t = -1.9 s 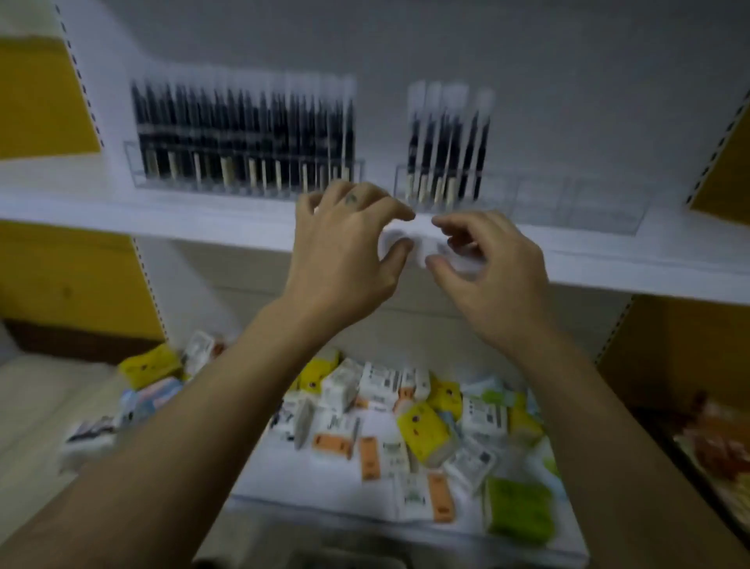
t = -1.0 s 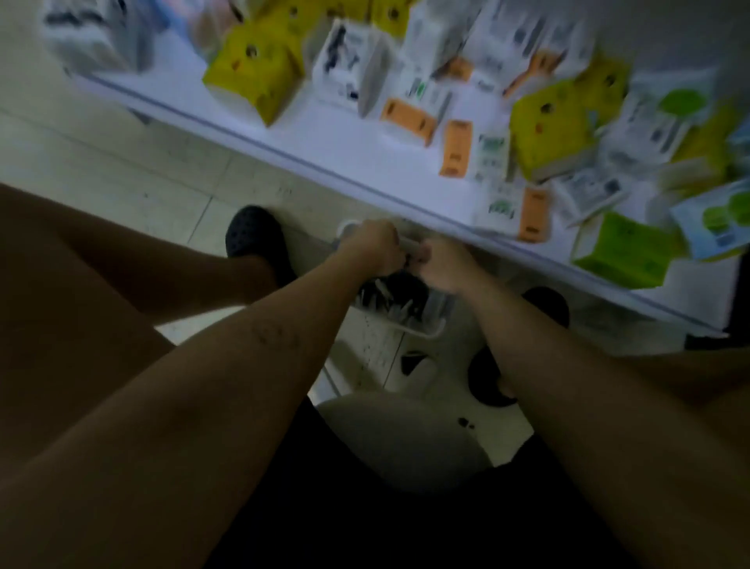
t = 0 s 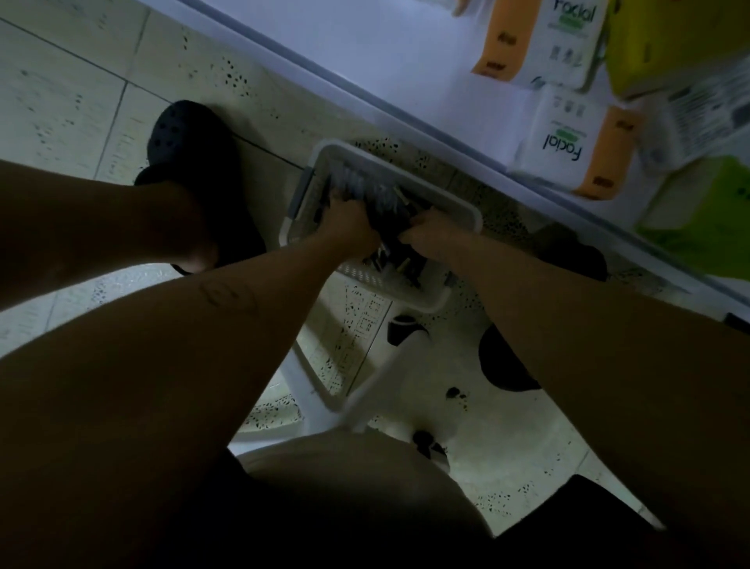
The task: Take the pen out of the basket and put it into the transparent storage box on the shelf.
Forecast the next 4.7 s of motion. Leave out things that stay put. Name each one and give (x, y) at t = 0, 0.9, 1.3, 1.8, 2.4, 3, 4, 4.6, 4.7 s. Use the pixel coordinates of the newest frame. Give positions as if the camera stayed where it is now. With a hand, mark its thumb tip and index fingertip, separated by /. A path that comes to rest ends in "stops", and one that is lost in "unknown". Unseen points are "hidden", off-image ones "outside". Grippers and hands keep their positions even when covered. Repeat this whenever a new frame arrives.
black pen with clear cap: hidden hidden (376, 178) (387, 157) outside hidden hidden hidden hidden
black pen with clear cap: hidden hidden (424, 196) (457, 164) (536, 132) hidden hidden hidden hidden
left hand: (375, 226)/(368, 222) (366, 221)/(364, 225) (377, 192)/(377, 194) (398, 142)/(397, 128) outside unknown
right hand: (403, 234)/(405, 233) (407, 238)/(404, 238) (395, 237)/(409, 197) (441, 184)/(463, 152) (516, 189)/(544, 121) unknown

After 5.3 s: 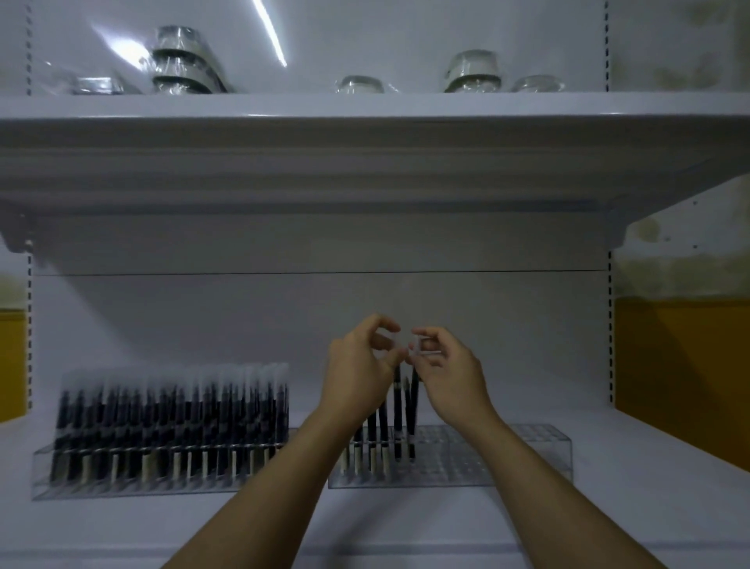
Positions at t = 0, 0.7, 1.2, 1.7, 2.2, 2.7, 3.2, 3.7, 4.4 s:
black pen with clear cap: (397, 405) (397, 419) (391, 419) (391, 419) hidden hidden hidden hidden hidden
black pen with clear cap: (414, 401) (409, 420) (407, 418) (407, 418) hidden hidden hidden hidden hidden
left hand: (407, 341)/(401, 332) (397, 374)/(395, 356) (376, 437)/(374, 391) outside outside outside outside outside outside
right hand: (415, 353)/(411, 333) (417, 406)/(398, 347) (384, 462)/(385, 387) outside outside outside outside outside outside

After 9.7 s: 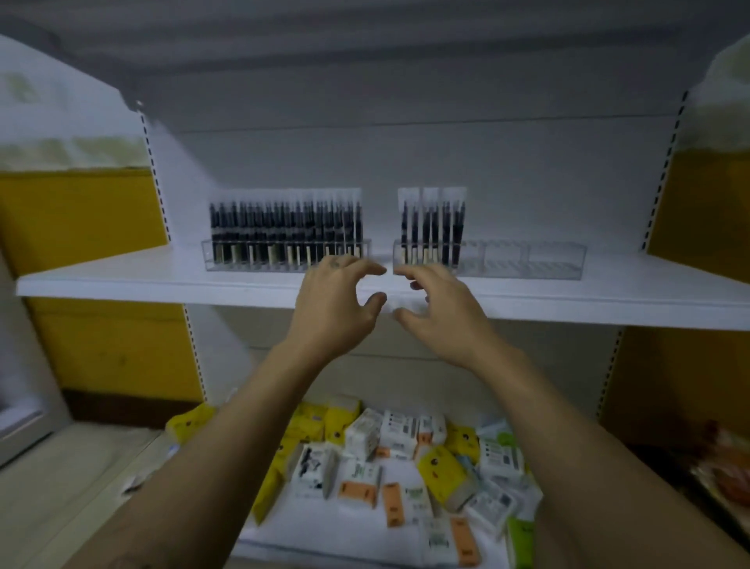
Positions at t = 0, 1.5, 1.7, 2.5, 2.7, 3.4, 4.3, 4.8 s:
left hand: (384, 290)/(382, 264) outside outside outside outside outside outside outside
right hand: (392, 308)/(392, 263) outside outside outside outside outside outside outside

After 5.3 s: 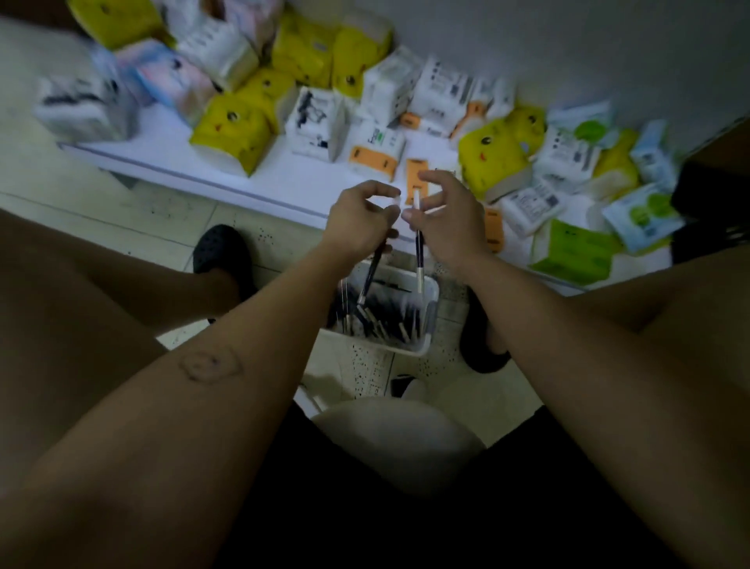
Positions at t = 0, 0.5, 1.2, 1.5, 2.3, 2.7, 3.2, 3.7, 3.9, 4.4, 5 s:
black pen with clear cap: (376, 258) (418, 150) hidden hidden hidden hidden hidden hidden hidden hidden hidden
black pen with cream end: (418, 242) (482, 153) hidden hidden hidden hidden hidden hidden hidden hidden hidden
left hand: (396, 207)/(399, 200) (469, 76)/(486, 45) unknown
right hand: (402, 207)/(415, 174) (482, 89)/(502, 40) unknown

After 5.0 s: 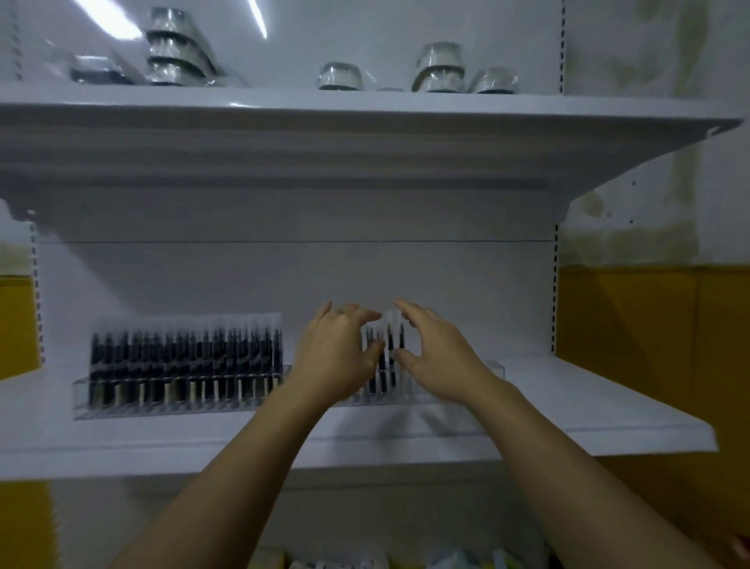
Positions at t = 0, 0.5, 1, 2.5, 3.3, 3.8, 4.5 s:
left hand: (386, 332)/(381, 304) (336, 513)/(322, 455) outside outside outside outside outside
right hand: (390, 345)/(395, 293) (322, 516)/(328, 450) outside outside outside outside outside

